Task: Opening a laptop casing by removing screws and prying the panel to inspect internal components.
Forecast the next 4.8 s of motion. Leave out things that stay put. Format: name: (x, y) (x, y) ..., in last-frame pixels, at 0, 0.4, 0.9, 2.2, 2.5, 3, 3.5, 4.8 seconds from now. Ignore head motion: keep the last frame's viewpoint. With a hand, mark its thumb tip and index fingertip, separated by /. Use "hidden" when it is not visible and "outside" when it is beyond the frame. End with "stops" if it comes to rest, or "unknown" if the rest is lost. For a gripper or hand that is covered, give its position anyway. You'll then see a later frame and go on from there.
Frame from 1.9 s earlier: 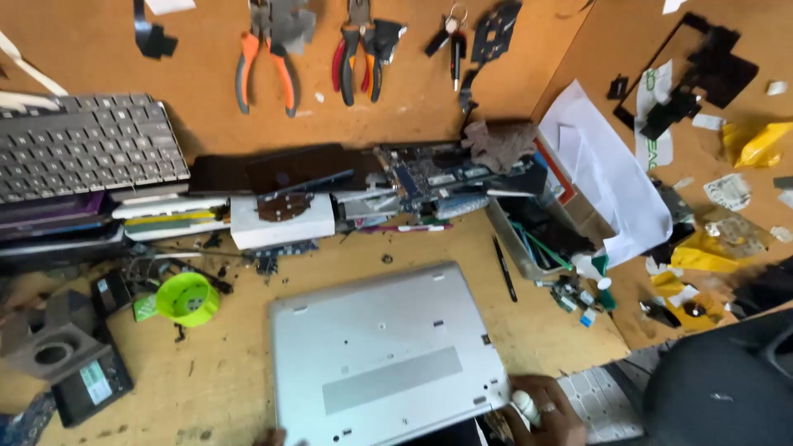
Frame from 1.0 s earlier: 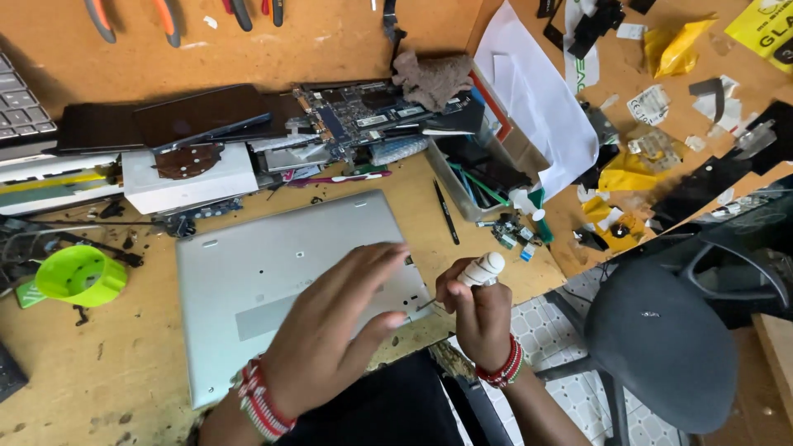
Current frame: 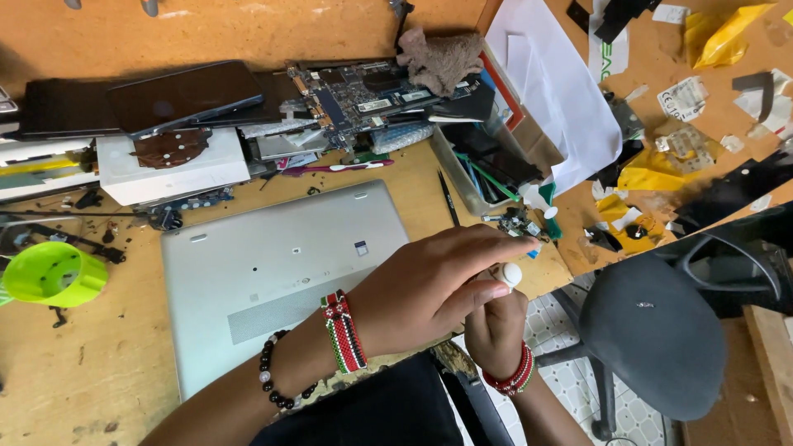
white-handled screwdriver: (503, 275) (473, 277) (464, 263) (462, 272) (454, 279) (442, 267) (467, 269) (279, 331)
left hand: (500, 281)/(537, 245) (503, 288)/(495, 267) (434, 266)/(429, 234) (385, 280)/(416, 257) (405, 272)/(425, 247) (471, 286)/(423, 265) (306, 372)/(312, 379) (198, 396)/(185, 381)
right hand: (446, 292)/(441, 297) (442, 299)/(435, 291) (441, 291)/(428, 277) (423, 294)/(422, 286) (416, 296)/(416, 287) (427, 298)/(437, 312) (415, 291)/(413, 286) (245, 358)/(243, 357)

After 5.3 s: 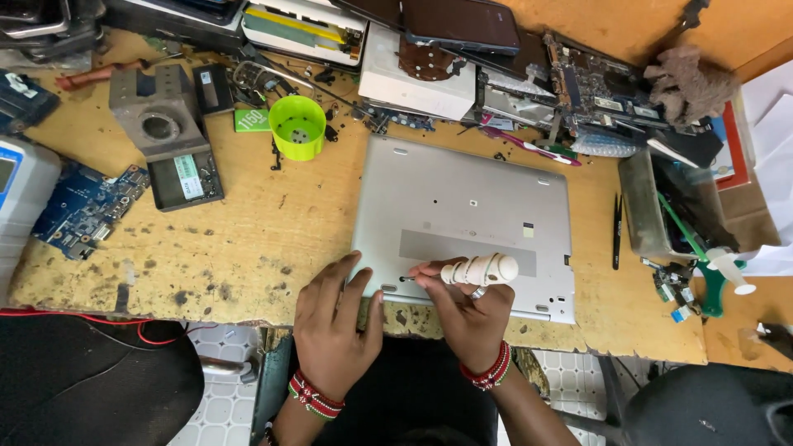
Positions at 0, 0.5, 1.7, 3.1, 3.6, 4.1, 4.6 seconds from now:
white-handled screwdriver: (468, 271) (458, 247) (415, 274) (572, 192) (538, 169) (535, 172) (489, 81)
right hand: (418, 280)/(419, 285) (413, 271)/(408, 264) (383, 282)/(370, 279) (513, 201)/(506, 196) (502, 188)/(493, 188) (488, 191)/(485, 187) (447, 124)/(439, 123)

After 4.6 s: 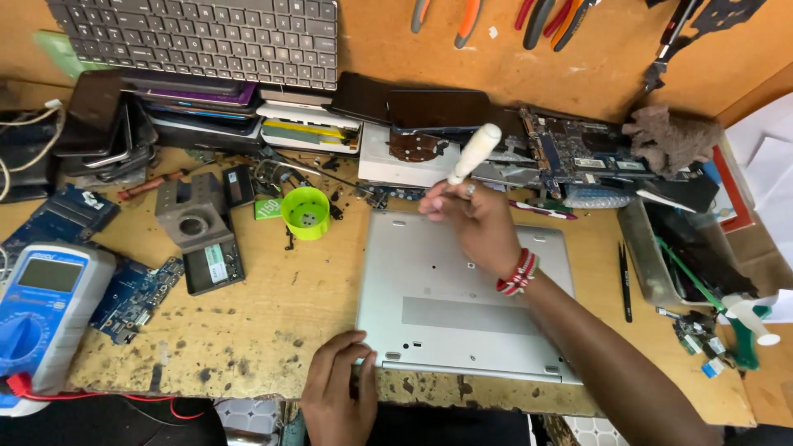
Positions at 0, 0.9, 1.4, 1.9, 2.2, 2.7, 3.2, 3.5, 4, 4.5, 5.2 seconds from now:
white-handled screwdriver: (467, 162) (402, 142) (431, 148) (669, 187) (624, 182) (612, 175) (615, 173) (616, 177) (779, 392) outside outside
left hand: (371, 353)/(370, 348) (367, 350)/(366, 347) (368, 351)/(367, 346) (370, 353)/(363, 345) (370, 356)/(360, 346) (370, 356)/(368, 352) (368, 357)/(367, 351) (368, 357)/(369, 351) (383, 349)/(377, 349) (515, 345)/(495, 297) (500, 277)/(486, 228)
right hand: (435, 201)/(428, 201) (379, 182)/(377, 186) (404, 180)/(393, 182) (608, 208)/(610, 210) (580, 205)/(581, 205) (575, 202)/(571, 200) (575, 202)/(571, 205) (574, 207)/(574, 193) (688, 365)/(699, 366) outside outside

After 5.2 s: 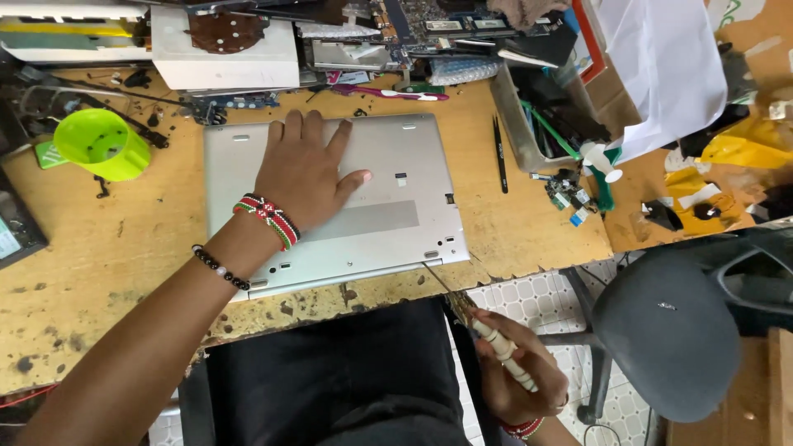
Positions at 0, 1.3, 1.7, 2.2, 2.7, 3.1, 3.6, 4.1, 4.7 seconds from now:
white-handled screwdriver: (488, 336) (478, 339) (454, 331) (435, 327) (440, 342) (386, 374) (385, 360) (365, 345) (360, 364)
left hand: (368, 171)/(345, 120) (364, 150)/(336, 131) (366, 151)/(339, 133) (365, 155)/(339, 136) (363, 156)/(341, 132) (351, 152)/(338, 121) (353, 147)/(335, 127) (361, 150)/(334, 134) (348, 155)/(332, 128)
right hand: (478, 343)/(512, 349) (472, 350)/(475, 320) (456, 344)/(445, 309) (439, 342)/(431, 315) (444, 351)/(431, 321) (389, 383)/(366, 350) (387, 364)/(364, 336) (366, 356)/(356, 321) (358, 368)/(338, 338)

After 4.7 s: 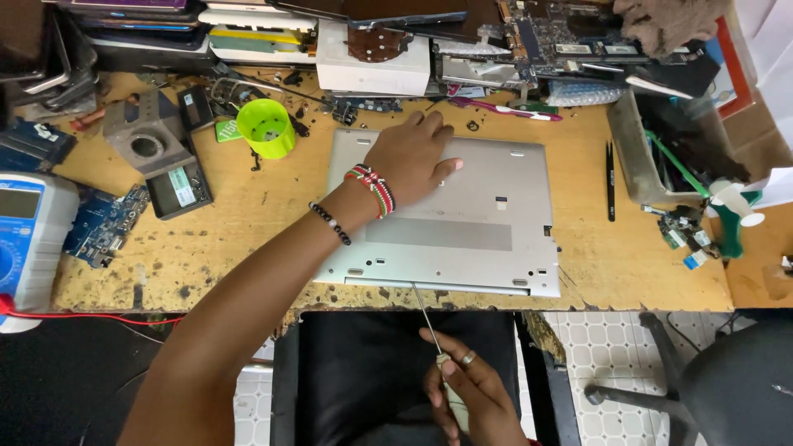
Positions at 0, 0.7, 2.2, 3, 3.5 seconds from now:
white-handled screwdriver: (442, 359) (424, 364) (451, 370) (435, 349) (438, 349)
silver laptop bottom cover: (441, 212) (441, 212) (460, 217) stops
laptop body: (441, 217) (441, 217) (460, 222) (462, 221) (453, 206)
left hand: (460, 163)/(447, 137) (363, 292)/(325, 234) (386, 164)/(379, 138) (391, 162)/(375, 152) (375, 341)/(417, 237)
right hand: (442, 362)/(423, 331) (422, 363)/(408, 330) (450, 375)/(429, 341) (432, 360)/(424, 325) (433, 358)/(421, 322)

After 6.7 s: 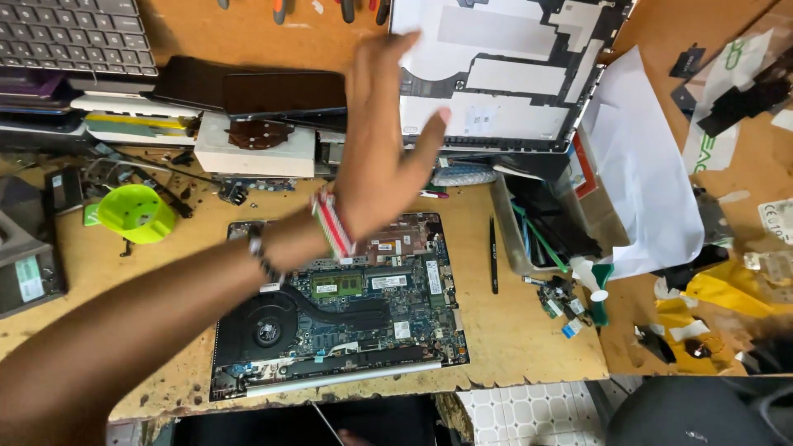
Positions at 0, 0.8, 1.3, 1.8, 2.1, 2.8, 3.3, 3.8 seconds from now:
white-handled screwdriver: hidden outside (479, 373) (480, 382) (473, 392) (548, 372) (565, 329) (562, 313)
silver laptop bottom cover: (502, 68) (462, 114) stops
laptop body: (339, 305) (339, 305) (339, 305) (339, 305) (338, 299) (324, 300) stops

